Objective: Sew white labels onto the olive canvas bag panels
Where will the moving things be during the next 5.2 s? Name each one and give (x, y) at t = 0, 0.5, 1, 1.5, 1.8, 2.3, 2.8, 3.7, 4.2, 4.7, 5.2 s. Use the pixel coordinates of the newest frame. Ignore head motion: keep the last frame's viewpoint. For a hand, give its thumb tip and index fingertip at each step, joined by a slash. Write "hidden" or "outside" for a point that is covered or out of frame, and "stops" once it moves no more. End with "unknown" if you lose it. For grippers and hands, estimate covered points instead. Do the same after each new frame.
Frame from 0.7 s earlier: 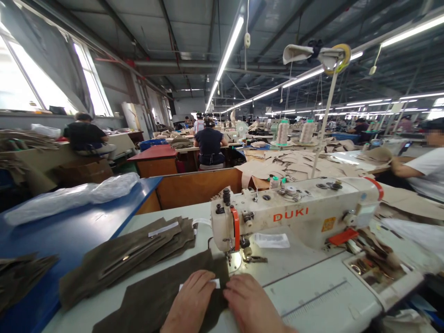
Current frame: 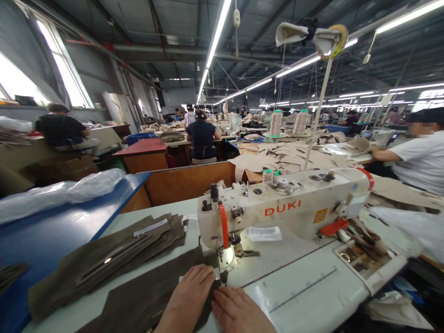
olive canvas bag panel: (151, 296) (158, 292) (161, 287) (149, 299) (148, 302) (147, 302) (145, 301) (146, 308) (153, 297) (156, 294) (157, 290)
white label: (201, 276) (208, 276) (210, 274) (206, 277) (203, 278) (202, 276) (202, 276) (199, 280) (202, 273) (203, 270) (204, 268)
left hand: (199, 284)/(216, 279) (211, 278)/(216, 281) (213, 280)/(216, 279) (206, 280)/(218, 283) (203, 282)/(217, 281) (202, 282)/(217, 281) (203, 282)/(217, 281) (211, 296)/(218, 277) (215, 289)/(221, 270) (217, 284)/(222, 267) (217, 283)/(224, 264)
right hand: outside/(210, 304) outside/(209, 307) outside/(209, 308) outside/(209, 308) outside/(209, 310) outside/(209, 308) outside/(209, 308) (220, 284)/(221, 282) (225, 272)/(224, 275) stops

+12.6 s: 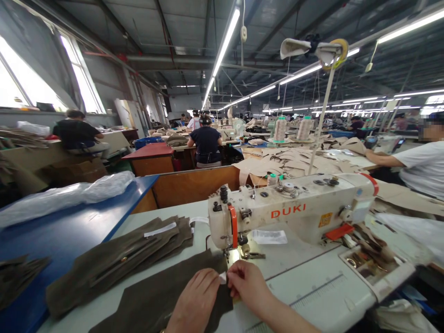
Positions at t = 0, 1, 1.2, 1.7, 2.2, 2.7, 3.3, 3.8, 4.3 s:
olive canvas bag panel: (163, 297) (158, 301) (158, 299) (158, 299) (158, 299) (160, 299) (166, 289) stops
white label: (211, 282) (207, 281) (207, 280) (208, 280) (207, 281) (207, 281) (209, 269) stops
left hand: (208, 289)/(221, 284) (208, 290)/(222, 282) (208, 290)/(222, 281) (209, 290)/(222, 281) (206, 291)/(221, 282) (211, 294)/(223, 280) (220, 281)/(225, 266) (222, 286)/(228, 268) (223, 284)/(229, 266)
right hand: (224, 274)/(226, 281) outside/(216, 305) outside/(216, 305) outside/(216, 305) outside/(216, 306) (226, 292)/(227, 284) (228, 274)/(226, 270) (231, 271)/(229, 271) (233, 272)/(230, 272)

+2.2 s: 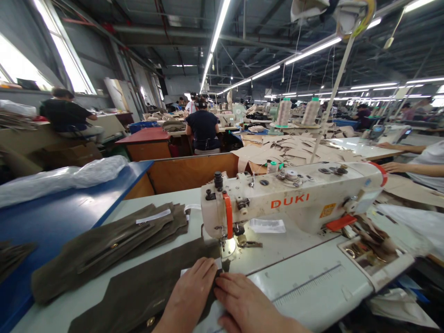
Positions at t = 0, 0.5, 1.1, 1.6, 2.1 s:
olive canvas bag panel: (148, 288) (150, 288) (157, 277) stops
white label: (201, 268) (201, 269) (203, 257) stops
left hand: (200, 278)/(216, 268) (205, 281)/(217, 268) (215, 269)/(220, 253) (217, 273)/(223, 256) (218, 271)/(224, 254)
right hand: (216, 327)/(209, 293) (221, 280)/(221, 271) (223, 262)/(221, 258) (226, 259)/(224, 259) (228, 260)/(225, 260)

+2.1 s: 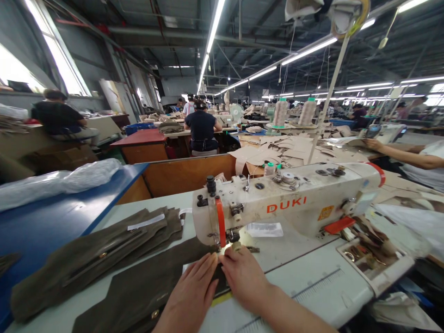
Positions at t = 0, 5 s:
olive canvas bag panel: (149, 289) (96, 257)
white label: (200, 265) (143, 222)
right hand: (224, 267)/(221, 267) (269, 225)/(267, 228)

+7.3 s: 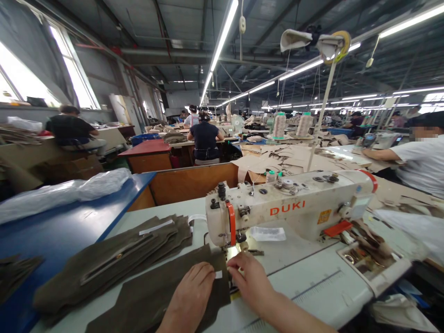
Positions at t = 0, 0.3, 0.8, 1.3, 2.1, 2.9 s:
olive canvas bag panel: (161, 293) (160, 290) (163, 288) (163, 287) (165, 287) (169, 280)
left hand: (205, 282)/(217, 276) (207, 285)/(219, 280) (207, 282)/(222, 275) (207, 282)/(222, 275) (214, 291)/(224, 275) (221, 286)/(227, 269)
right hand: (229, 275)/(222, 275) (226, 325)/(218, 304) (225, 326)/(217, 301) (225, 326)/(218, 301) (228, 284)/(227, 280) (229, 269)/(227, 270)

